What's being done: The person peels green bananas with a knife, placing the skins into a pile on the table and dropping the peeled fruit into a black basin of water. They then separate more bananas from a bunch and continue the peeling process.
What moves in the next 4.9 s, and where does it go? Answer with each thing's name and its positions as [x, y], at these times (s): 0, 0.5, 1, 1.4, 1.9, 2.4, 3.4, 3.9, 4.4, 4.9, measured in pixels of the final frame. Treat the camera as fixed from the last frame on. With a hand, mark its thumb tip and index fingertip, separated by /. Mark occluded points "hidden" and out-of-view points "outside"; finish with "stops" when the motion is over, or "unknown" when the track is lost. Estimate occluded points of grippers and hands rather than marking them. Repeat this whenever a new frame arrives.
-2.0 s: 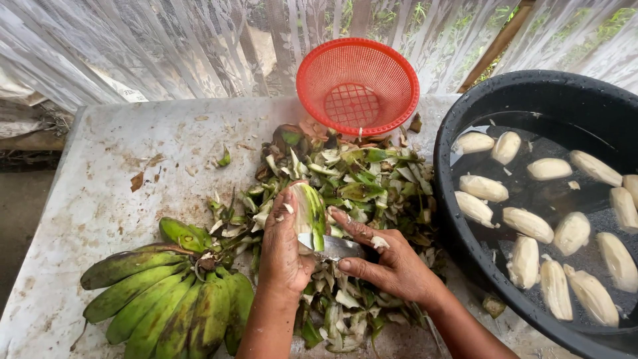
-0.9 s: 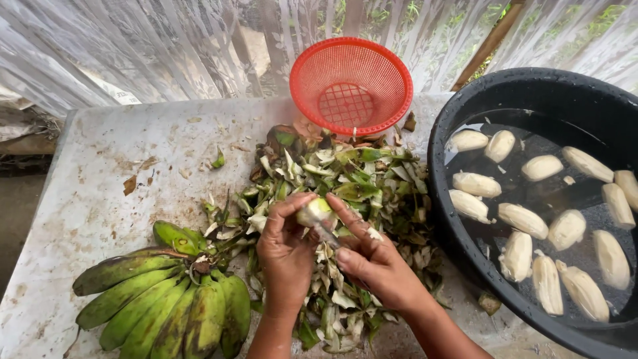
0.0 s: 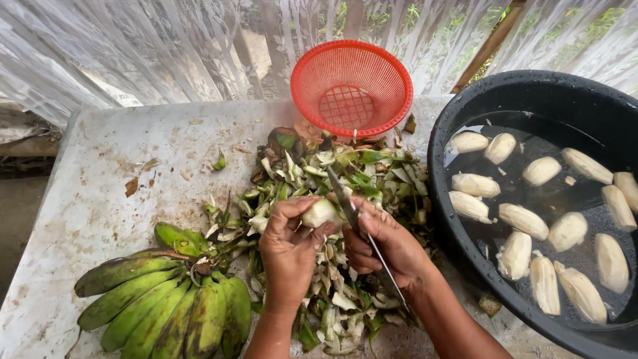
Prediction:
short green banana with pale flesh: [319, 214] [311, 209] [306, 210] [298, 207] [306, 204] [313, 206] [313, 208] [313, 211] [310, 205] [316, 209]
steel kitchen knife: [364, 231] [351, 234] [374, 221] [362, 212] [341, 244] [342, 230] [346, 247] [344, 240] [344, 244] [345, 236]
left hand: [331, 223]/[316, 212] [321, 222]/[306, 202] [295, 214]/[288, 194] [276, 195]/[286, 172] [284, 190]/[292, 173] [298, 189]/[304, 172] [297, 198]/[302, 173] [315, 212]/[310, 182] [323, 213]/[304, 175] [329, 226]/[318, 187]
right hand: [368, 217]/[340, 201] [351, 237]/[338, 204] [375, 201]/[349, 195] [359, 215]/[359, 189] [327, 259]/[347, 183] [337, 246]/[331, 214] [339, 238]/[329, 205] [345, 240]/[331, 200] [345, 251]/[331, 200] [345, 235]/[331, 205]

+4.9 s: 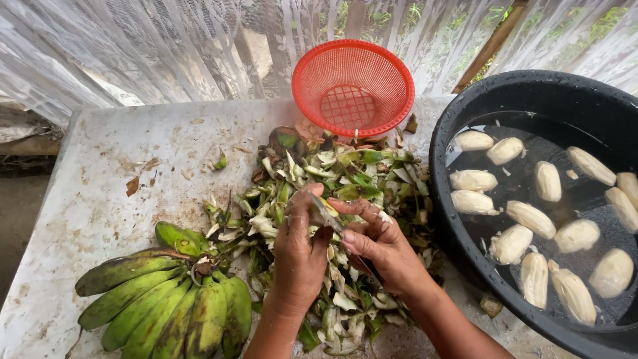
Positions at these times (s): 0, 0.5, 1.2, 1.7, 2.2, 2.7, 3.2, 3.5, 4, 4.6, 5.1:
short green banana with pale flesh: [317, 210] [320, 211] [324, 214] [325, 219] [317, 207] [316, 209] [323, 205] [314, 200] [320, 201] [323, 239] [313, 188]
steel kitchen knife: [346, 237] [367, 240] [359, 241] [375, 237] [349, 249] [356, 245] [365, 238] [355, 236] [365, 244] [403, 213] [344, 227]
left hand: [330, 228]/[318, 188] [332, 227]/[321, 191] [340, 229]/[321, 189] [337, 235]/[328, 195] [300, 205]/[304, 183] [311, 216]/[310, 187] [336, 217]/[314, 186] [303, 201]/[308, 175] [317, 206]/[305, 177] [304, 220]/[344, 198] [292, 180]/[302, 161]
right hand: [345, 236]/[332, 206] [367, 230]/[337, 207] [357, 224]/[348, 213] [374, 219]/[354, 214] [344, 255]/[338, 204] [355, 244]/[340, 204] [370, 218]/[349, 202] [356, 236]/[344, 198] [369, 224]/[352, 206] [415, 183]/[397, 167] [333, 241]/[336, 187]

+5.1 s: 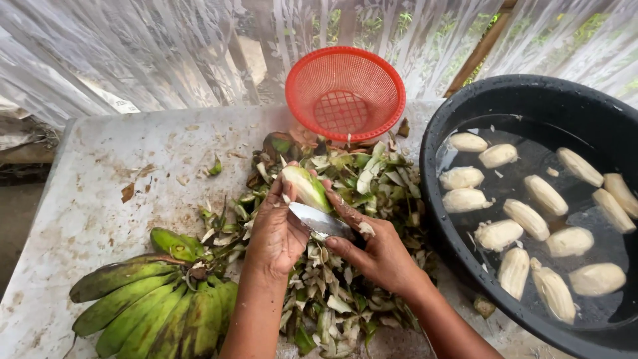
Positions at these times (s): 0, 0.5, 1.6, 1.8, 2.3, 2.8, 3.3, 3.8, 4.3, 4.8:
short green banana with pale flesh: [307, 191] [310, 191] [314, 195] [314, 193] [301, 195] [314, 196] [318, 200] [319, 214] [314, 204] [319, 209]
steel kitchen knife: [337, 229] [351, 242] [342, 226] [342, 223] [379, 212] [344, 232] [352, 235] [394, 220] [340, 231] [353, 237]
left hand: [285, 184]/[296, 166] [299, 193]/[292, 163] [301, 194]/[304, 169] [310, 199]/[303, 169] [277, 199]/[276, 169] [297, 191]/[299, 165] [301, 197]/[302, 169] [306, 209]/[317, 178] [291, 197]/[309, 178] [303, 204]/[310, 177]
right hand: [326, 243]/[329, 190] [344, 224]/[337, 195] [340, 234]/[337, 197] [339, 227]/[339, 192] [380, 186]/[364, 184] [335, 250]/[331, 194] [346, 230]/[337, 200] [380, 188]/[370, 165] [331, 249]/[331, 189] [358, 229]/[341, 209]

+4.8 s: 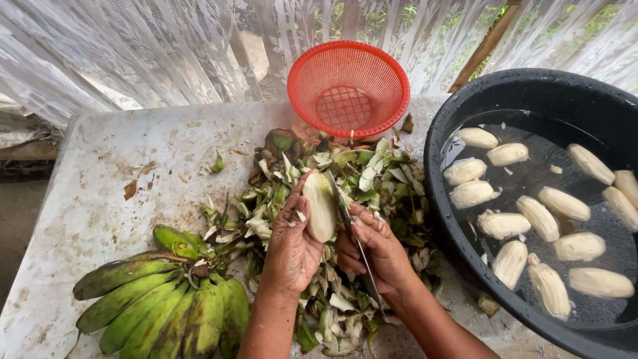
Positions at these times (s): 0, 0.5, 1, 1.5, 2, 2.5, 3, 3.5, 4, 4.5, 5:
short green banana with pale flesh: [319, 206] [324, 200] [322, 211] [327, 204] [327, 212] [316, 207] [308, 200] [321, 212] [304, 204] [313, 211] [315, 218]
steel kitchen knife: [354, 234] [345, 220] [364, 229] [351, 225] [367, 228] [354, 237] [332, 230] [355, 232] [361, 205] [342, 247] [348, 241]
left hand: [303, 202]/[310, 174] [313, 212]/[312, 177] [315, 215]/[318, 185] [325, 219]/[321, 184] [323, 225]/[328, 193] [293, 203]/[305, 189] [301, 210]/[295, 182] [320, 222]/[310, 195] [281, 197]/[292, 173] [295, 201]/[307, 185] [296, 199]/[314, 188]
right hand: [359, 227]/[341, 206] [341, 226]/[336, 187] [366, 216]/[351, 203] [348, 223]/[339, 190] [366, 215]/[344, 201] [355, 223]/[339, 196] [324, 238]/[332, 185] [348, 208]/[338, 203] [359, 218]/[372, 177] [332, 265]/[324, 212] [347, 251]/[332, 219]

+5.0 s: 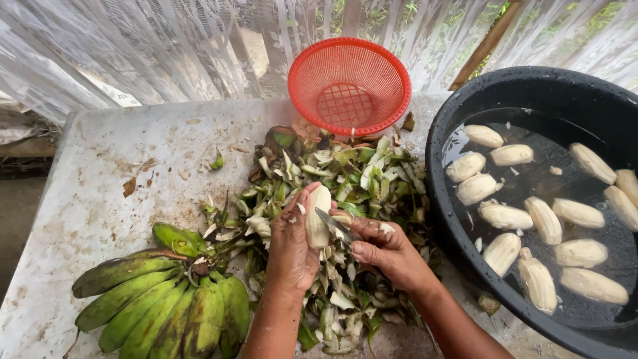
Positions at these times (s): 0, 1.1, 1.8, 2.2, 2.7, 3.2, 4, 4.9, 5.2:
steel kitchen knife: [351, 239] [363, 218] [341, 244] [370, 220] [340, 251] [357, 223] [339, 250] [357, 229] [366, 224]
left hand: [300, 197]/[317, 186] [292, 190]/[318, 185] [295, 191]/[317, 185] [300, 194]/[326, 185] [303, 193]/[332, 184] [304, 196]/[332, 192] [307, 191]/[323, 182] [308, 204]/[322, 177] [309, 207]/[322, 178]
right hand: [350, 249]/[335, 217] [364, 212]/[349, 209] [339, 248]/[341, 243] [366, 206]/[357, 215] [332, 250]/[334, 257] [349, 223]/[341, 215] [333, 253]/[341, 256] [356, 228]/[357, 239] [366, 214]/[358, 224]

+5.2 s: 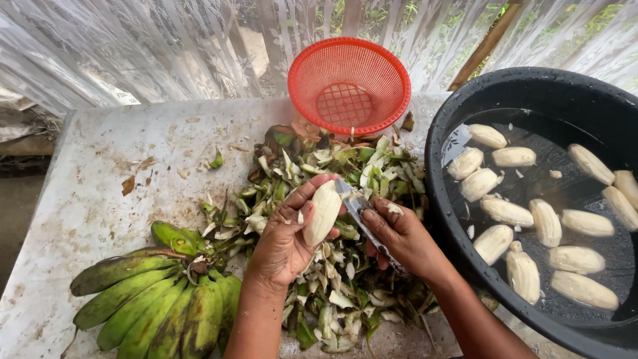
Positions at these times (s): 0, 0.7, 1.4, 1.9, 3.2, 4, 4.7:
steel kitchen knife: [367, 221] [346, 242] [346, 242] [348, 237] [360, 202] [357, 227] [357, 216]
left hand: [310, 205]/[324, 176] [305, 196]/[320, 171] [306, 194]/[325, 177] [298, 193]/[321, 174] [308, 193]/[328, 178] [308, 197]/[317, 176] [306, 190]/[318, 172]
right hand: [367, 212]/[359, 222] [340, 246]/[346, 251] [339, 244]/[339, 244] [347, 238]/[339, 240] [358, 200]/[360, 215] [353, 226]/[347, 234] [356, 216]/[356, 228]

